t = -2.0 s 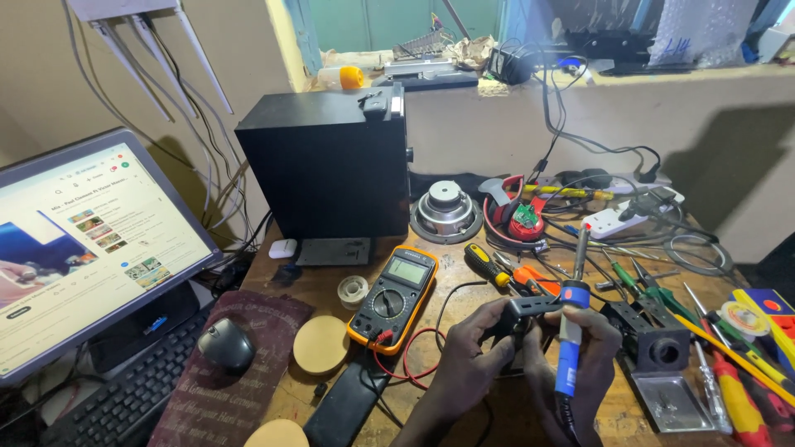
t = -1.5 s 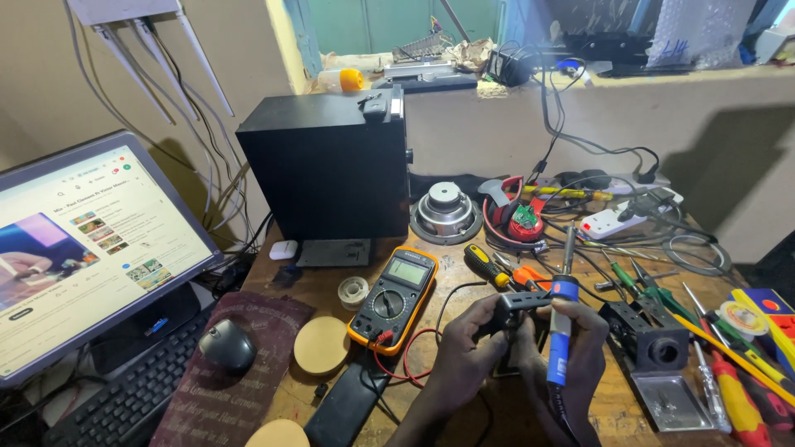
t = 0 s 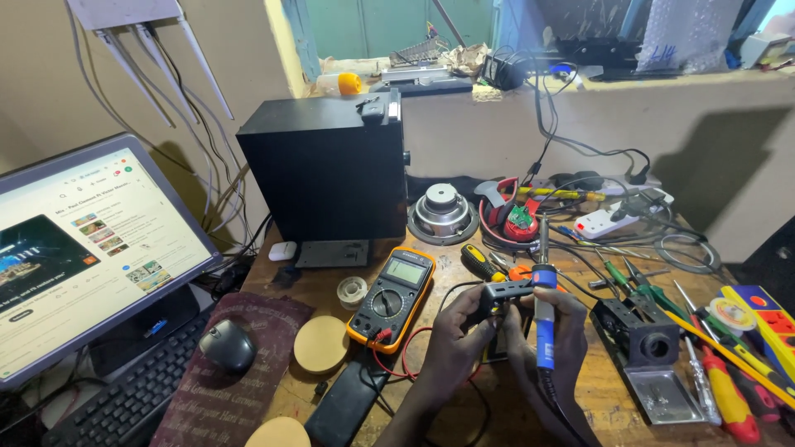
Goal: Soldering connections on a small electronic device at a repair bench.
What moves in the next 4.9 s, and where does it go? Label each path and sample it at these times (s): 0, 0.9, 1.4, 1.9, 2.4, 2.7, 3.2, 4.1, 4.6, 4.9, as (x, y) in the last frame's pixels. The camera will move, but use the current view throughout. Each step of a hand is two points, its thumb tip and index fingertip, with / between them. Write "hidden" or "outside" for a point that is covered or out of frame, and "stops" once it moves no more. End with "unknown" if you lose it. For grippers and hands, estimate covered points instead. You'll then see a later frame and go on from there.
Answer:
blue soldering iron: (544, 305) (547, 306) (555, 314) (571, 350) (559, 351) (560, 348) (559, 349) (567, 341) stops
opened power bank with exposed battery: (503, 312) (509, 314) (508, 315) (487, 304) stops
left hand: (499, 319)/(499, 285) (502, 324)/(504, 286) (503, 320)/(503, 286) (484, 306)/(473, 272) stops
right hand: (513, 311)/(540, 295) (522, 317)/(545, 293) (518, 320)/(551, 302) (564, 353)/(571, 352) (555, 350)/(560, 353) (557, 345)/(559, 349) (555, 348)/(559, 352) (563, 339)/(571, 347) (571, 336)/(574, 337) (569, 334)/(572, 336)

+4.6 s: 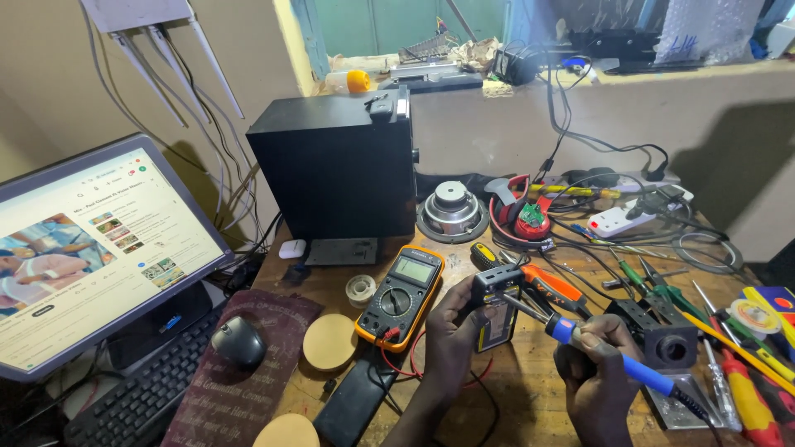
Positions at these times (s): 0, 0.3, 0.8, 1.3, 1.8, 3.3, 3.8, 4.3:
blue soldering iron: (585, 344) (584, 342) (587, 340) (586, 332) (597, 338) hidden (748, 400) (700, 390)
opened power bank with exposed battery: (497, 307) (496, 306) (496, 307) (496, 306) (495, 306) (500, 318) (513, 321) (517, 323)
left hand: (495, 308)/(486, 272) (493, 307)/(484, 272) (493, 306)/(483, 271) (491, 307)/(487, 272) (490, 307)/(481, 272) (486, 301)/(482, 276) (495, 304)/(491, 280) (508, 314)/(500, 284)
right hand: (583, 339)/(587, 340) (581, 337)/(584, 339) (585, 335)/(587, 335) (588, 328)/(587, 331) (602, 334)/(598, 336) unknown

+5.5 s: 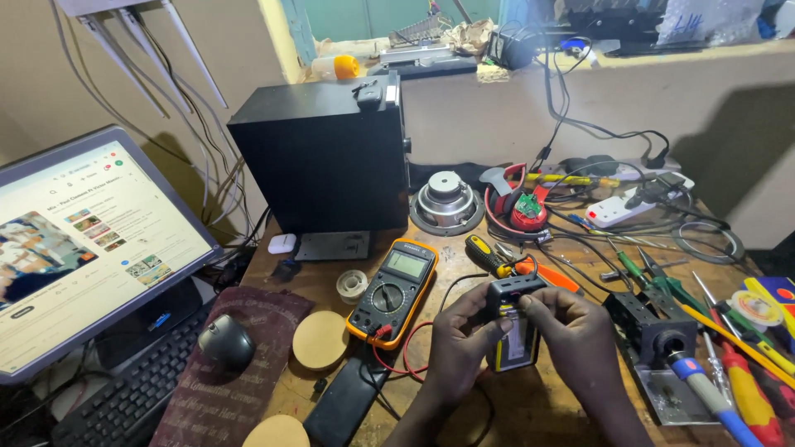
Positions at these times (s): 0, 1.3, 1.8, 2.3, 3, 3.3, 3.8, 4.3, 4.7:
opened power bank with exposed battery: (514, 323) (513, 326) (508, 322) (503, 323) (488, 329) (496, 338) (498, 340) (486, 331) (485, 327)
left hand: (512, 325)/(505, 282) (498, 322)/(503, 287) (493, 313)/(499, 282) (506, 316)/(507, 290) (483, 301)/(482, 292) (493, 308)/(493, 300) (491, 315)/(495, 295) (465, 302)/(473, 289) (464, 299)/(472, 285)
right hand: (525, 301)/(525, 317) (549, 314)/(551, 326) (543, 304)/(541, 315) (533, 306)/(530, 313) (514, 319)/(505, 303) (537, 310)/(521, 300) (523, 312)/(523, 322) (513, 317)/(507, 310) (500, 325)/(499, 305)

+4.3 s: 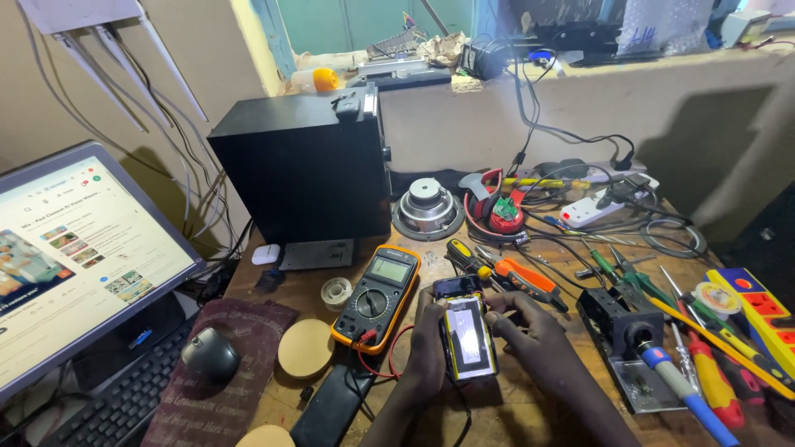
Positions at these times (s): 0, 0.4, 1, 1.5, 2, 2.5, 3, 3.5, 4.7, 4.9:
opened power bank with exposed battery: (466, 329) (464, 325) (465, 327) (465, 328) (466, 325) (464, 325) (452, 324) stops
yellow and black screwdriver: (481, 271) (481, 271) (481, 271) (481, 271) (481, 271) (481, 271) (472, 262) (497, 268) (579, 230) (518, 235)
left hand: (445, 302)/(452, 289) (443, 299)/(450, 285) (445, 304)/(450, 289) (450, 306)/(452, 291) (455, 304)/(458, 286) (451, 306)/(453, 283) (437, 302)/(443, 281) (440, 306)/(448, 296) (424, 285)/(456, 282) (426, 290)/(465, 276)
right hand: (490, 314)/(485, 308) (478, 322)/(478, 304) (479, 324)/(476, 310) (479, 324)/(474, 308) (481, 323)/(478, 308) (485, 314)/(478, 308) (463, 267)/(474, 243) (485, 250)/(485, 247) (638, 192)/(604, 195) (554, 201)/(541, 206)

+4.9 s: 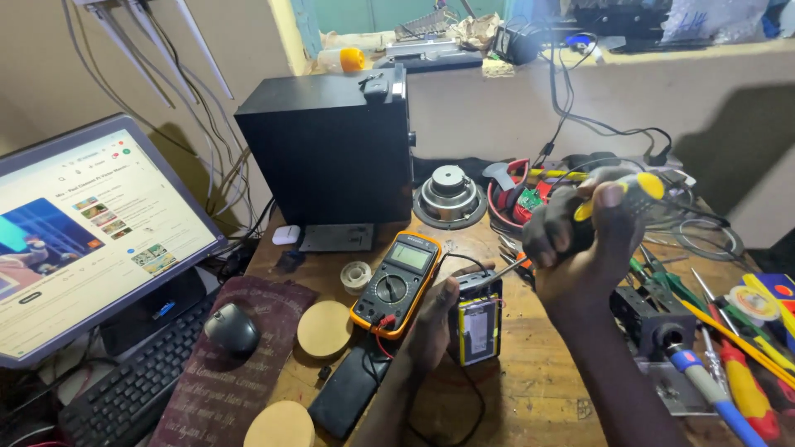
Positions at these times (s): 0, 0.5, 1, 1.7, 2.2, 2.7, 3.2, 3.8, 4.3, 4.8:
opened power bank with exposed battery: (478, 319) (471, 327) (476, 330) (476, 336) (474, 330) (472, 338) (474, 337) (478, 339) (486, 342) (476, 322)
yellow and black screwdriver: (565, 223) (534, 221) (551, 223) (537, 244) (555, 252) (532, 219) (534, 215) (524, 222) (530, 216) (538, 224)
left hand: (454, 278)/(493, 265) (453, 282)/(487, 285) (464, 290)/(479, 308) (460, 288)/(489, 285) (462, 285)/(495, 294) (460, 287)/(491, 292) (458, 289)/(485, 293) (465, 278)/(496, 291) (476, 284)/(501, 295) (468, 272)/(496, 272)
right hand: (608, 189)/(590, 195) (531, 184)/(531, 193) (562, 166)/(555, 205) (532, 204)/(536, 227) (564, 222)/(569, 232) (540, 168)/(543, 215) (535, 165)/(529, 188) (525, 166)/(525, 211) (527, 155)/(526, 192) (548, 162)/(538, 188)

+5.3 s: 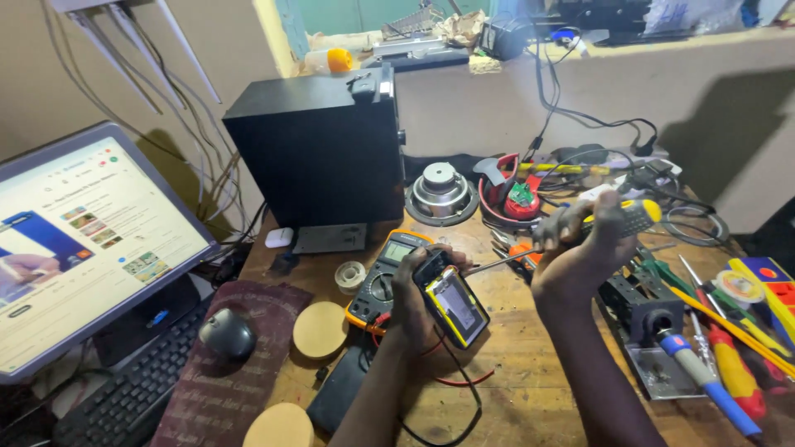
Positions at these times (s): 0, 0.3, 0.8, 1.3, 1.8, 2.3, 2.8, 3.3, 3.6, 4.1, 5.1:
opened power bank with exposed battery: (452, 300) (455, 300) (461, 298) (465, 297) (466, 298) (465, 300) (466, 301) (468, 301) (470, 301) (469, 298) (475, 306)
yellow and black screwdriver: (562, 241) (559, 245) (550, 229) (534, 220) (534, 220) (533, 220) (530, 218) (530, 217) (529, 216) (526, 215) (524, 221)
left hand: (425, 251)/(452, 248) (421, 249)/(446, 248) (456, 287)/(455, 248) (457, 291)/(459, 252) (461, 296)/(465, 257) (465, 297)/(467, 259) (469, 297)/(469, 259) (470, 298)/(471, 261) (470, 300)/(470, 264) (471, 297)/(469, 259) (479, 304)/(476, 263)
right hand: (611, 191)/(578, 228) (605, 200)/(573, 235) (588, 184)/(572, 208) (560, 173)/(549, 189) (555, 169)/(545, 186) (549, 167)/(541, 185) (546, 167)/(538, 185) (544, 166)/(539, 182) (545, 164)/(540, 180) (545, 163)/(540, 179) (534, 166)/(533, 181)

